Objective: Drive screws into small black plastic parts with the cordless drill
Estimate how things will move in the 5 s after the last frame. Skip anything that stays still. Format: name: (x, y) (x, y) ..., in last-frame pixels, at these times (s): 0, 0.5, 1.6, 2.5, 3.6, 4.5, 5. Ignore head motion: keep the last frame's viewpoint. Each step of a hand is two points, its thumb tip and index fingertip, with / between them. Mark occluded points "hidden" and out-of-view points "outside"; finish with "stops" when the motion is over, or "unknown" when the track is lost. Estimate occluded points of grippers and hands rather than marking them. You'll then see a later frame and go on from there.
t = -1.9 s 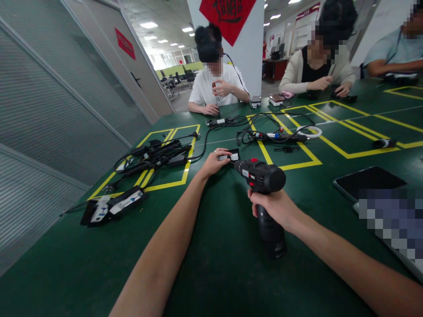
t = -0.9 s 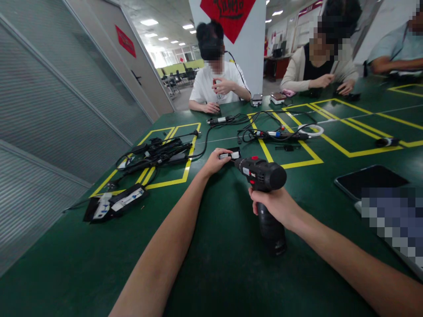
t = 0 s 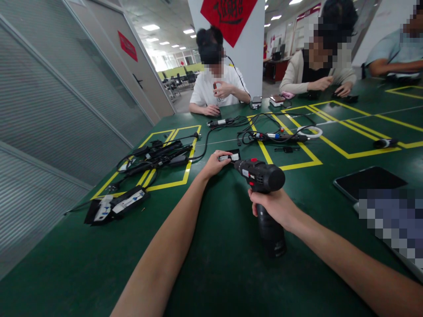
right hand: (250, 199)/(249, 198) (249, 198)/(249, 197) (246, 192)/(248, 194) (248, 193)/(248, 192) (245, 192)/(245, 194) (242, 197)/(240, 189) (241, 195)/(244, 193)

